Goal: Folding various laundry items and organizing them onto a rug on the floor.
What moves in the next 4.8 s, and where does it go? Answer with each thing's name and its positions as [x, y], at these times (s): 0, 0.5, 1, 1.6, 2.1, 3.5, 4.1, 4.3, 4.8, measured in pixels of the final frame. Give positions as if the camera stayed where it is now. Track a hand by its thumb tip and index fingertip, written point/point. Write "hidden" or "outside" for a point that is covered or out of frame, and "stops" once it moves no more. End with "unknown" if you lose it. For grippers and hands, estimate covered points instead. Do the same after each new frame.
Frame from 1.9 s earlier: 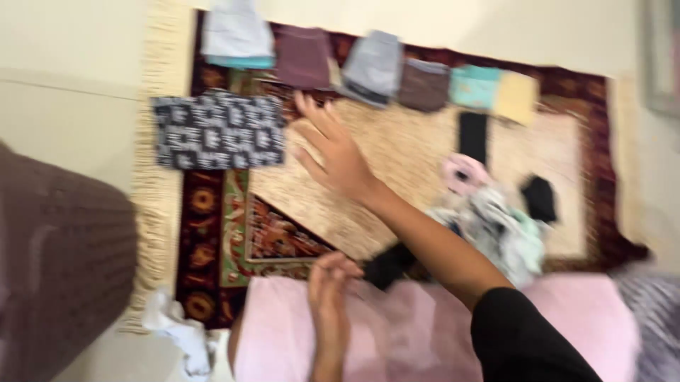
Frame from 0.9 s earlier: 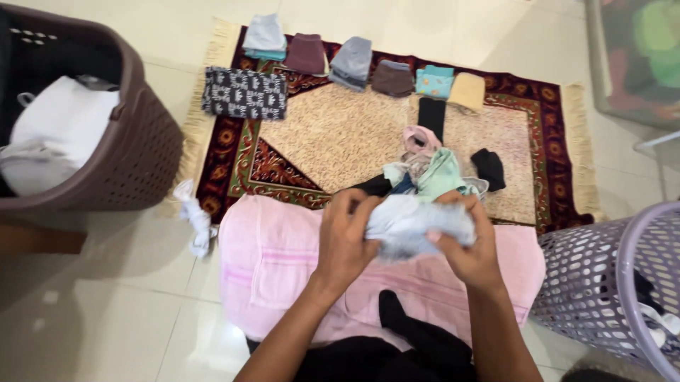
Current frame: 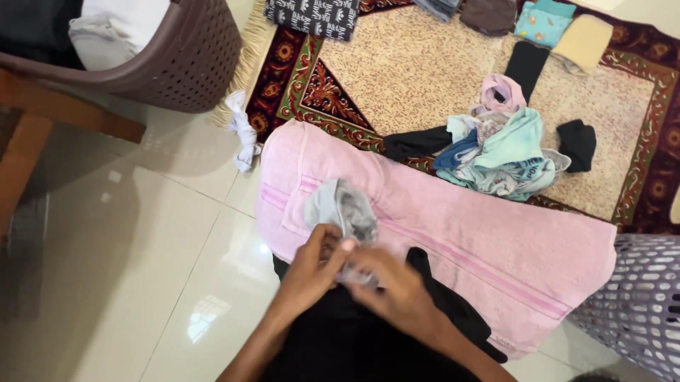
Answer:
light grey cartoon-print underwear: [344, 221] [350, 242] [344, 212] [386, 249] [370, 229] [301, 212] [293, 196] [288, 201] [296, 201]
left hand: [350, 245]/[344, 240] [354, 281]/[358, 268] [242, 180]/[230, 170] [316, 288]/[310, 267] [291, 204]/[290, 192] [252, 187]/[239, 155] [336, 221]/[317, 181] [303, 187]/[300, 177] [276, 189]/[265, 169]
right hand: [357, 275]/[363, 251] [367, 222]/[371, 201] [447, 230]/[439, 216] [466, 281]/[467, 253] [463, 231]/[474, 222] [318, 196]/[299, 138] [353, 193]/[340, 175] [329, 210]/[322, 189] [333, 215]/[315, 200]

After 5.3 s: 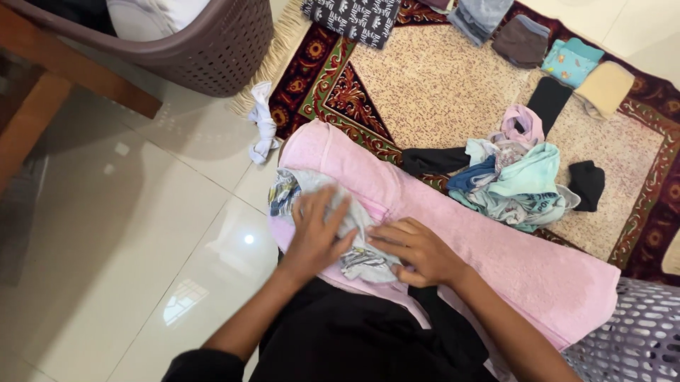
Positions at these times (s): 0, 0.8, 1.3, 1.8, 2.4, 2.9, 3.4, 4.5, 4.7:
light grey cartoon-print underwear: [340, 225] [324, 208] [319, 203] [325, 219] [312, 218] [339, 217] [440, 95] outside outside
left hand: [355, 234]/[347, 198] [343, 249]/[334, 233] [329, 241]/[330, 230] [310, 238]/[306, 230] [294, 231]/[279, 225] [352, 206]/[349, 186] [402, 97]/[407, 85] [410, 106]/[418, 105] [411, 113]/[417, 111]
right hand: [396, 268]/[371, 240] [363, 208]/[368, 213] [358, 243]/[347, 211] [334, 210]/[332, 189] [302, 233]/[290, 198] [362, 220]/[353, 184] [463, 51]/[459, 53] outside [460, 61]/[470, 53]

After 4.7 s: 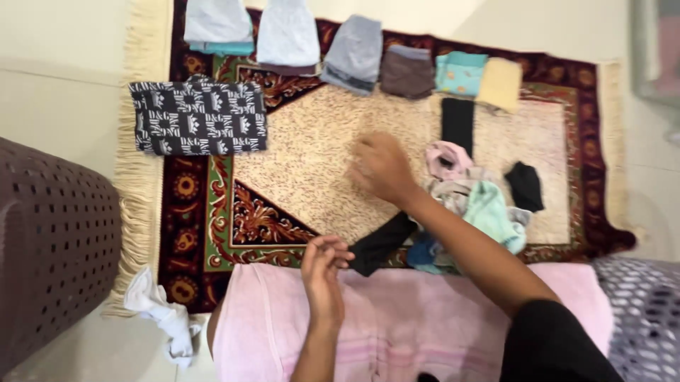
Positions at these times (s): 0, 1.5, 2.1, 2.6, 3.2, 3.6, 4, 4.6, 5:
mint green Pokémon underwear: [493, 215] [420, 379] [419, 358] [391, 354] [410, 362] outside [410, 357] outside [419, 372]
left hand: [329, 250]/[334, 240] outside outside outside outside outside outside outside outside
right hand: [352, 165]/[357, 154] outside [549, 381]/outside outside [471, 371]/[451, 379] outside outside outside outside

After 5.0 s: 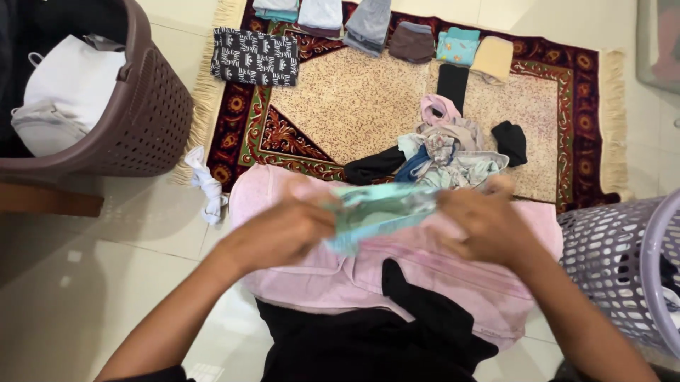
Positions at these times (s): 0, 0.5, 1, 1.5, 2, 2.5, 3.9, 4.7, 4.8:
mint green Pokémon underwear: [377, 212] [295, 245] [306, 245] [321, 226] [302, 177] [295, 226] [279, 243] [277, 248] [278, 249]
left hand: [311, 240]/[325, 241] [318, 222]/[334, 218] [271, 213]/[278, 219] [260, 211]/[263, 214] [249, 221]/[248, 207] [214, 214]/[214, 221] [251, 246]/[243, 245] [284, 253]/[238, 230] [287, 253]/[239, 232]
right hand: [435, 234]/[438, 209] [375, 236]/[377, 181] [333, 264]/[329, 237] [373, 242]/[372, 217] [378, 210]/[366, 189] [369, 233]/[356, 184] [285, 232]/[289, 217] [243, 200]/[213, 193] [250, 222]/[219, 222]

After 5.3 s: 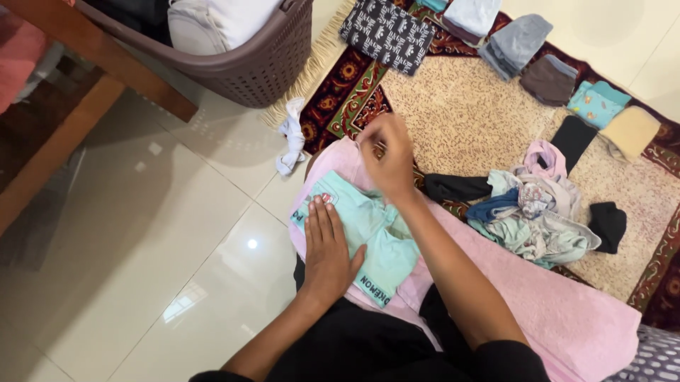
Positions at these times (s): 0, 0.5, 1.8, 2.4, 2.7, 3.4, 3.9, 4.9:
mint green Pokémon underwear: [359, 236] [366, 233] [366, 234] [351, 224] [346, 218] [333, 218] [336, 217] [354, 236]
left hand: [363, 244]/[326, 203] [372, 247]/[337, 199] [382, 294]/[381, 267] [347, 253]/[336, 241] [365, 272]/[361, 251] [302, 227]/[302, 224] [323, 237]/[305, 228] [341, 267]/[344, 249]
right hand: [364, 136]/[365, 138] [401, 191]/[405, 168] [413, 268]/[419, 253] [404, 215]/[410, 207] [379, 260]/[365, 232] [348, 188]/[353, 163] [330, 222]/[318, 189] [367, 252]/[360, 245]

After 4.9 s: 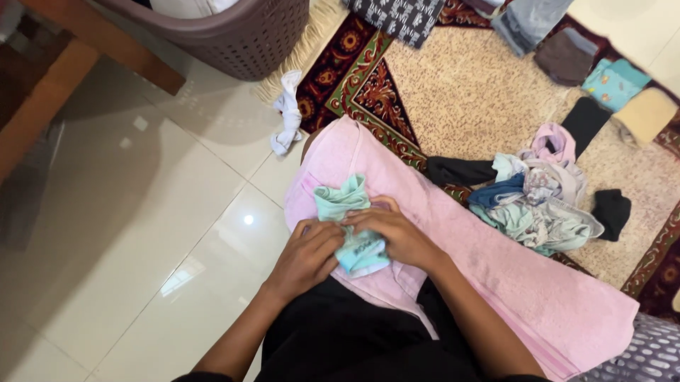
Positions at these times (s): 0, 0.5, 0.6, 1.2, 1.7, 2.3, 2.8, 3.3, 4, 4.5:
mint green Pokémon underwear: [352, 225] [335, 208] [330, 201] [365, 215] [487, 158] [650, 95] [642, 74] [632, 85] stops
grey underwear with pink print and stripes: [542, 184] [542, 184] [542, 184] [542, 184] [542, 184] [542, 184] [542, 184] [556, 187] [557, 195] [570, 265]
left hand: [337, 257]/[341, 239] [325, 206]/[314, 198] [324, 206]/[311, 196] [366, 224]/[362, 209] [474, 173]/[463, 158] [463, 173]/[464, 174] [473, 169]/[475, 168] [472, 173]/[475, 172] [568, 197]/[573, 152] [512, 234]/[504, 225]
right hand: [364, 242]/[357, 235] [352, 200]/[363, 180] [331, 226]/[335, 209] [388, 215]/[417, 170] [519, 140]/[526, 140] outside [658, 44]/[673, 35] [577, 170]/[599, 202] [620, 193]/[609, 184] outside

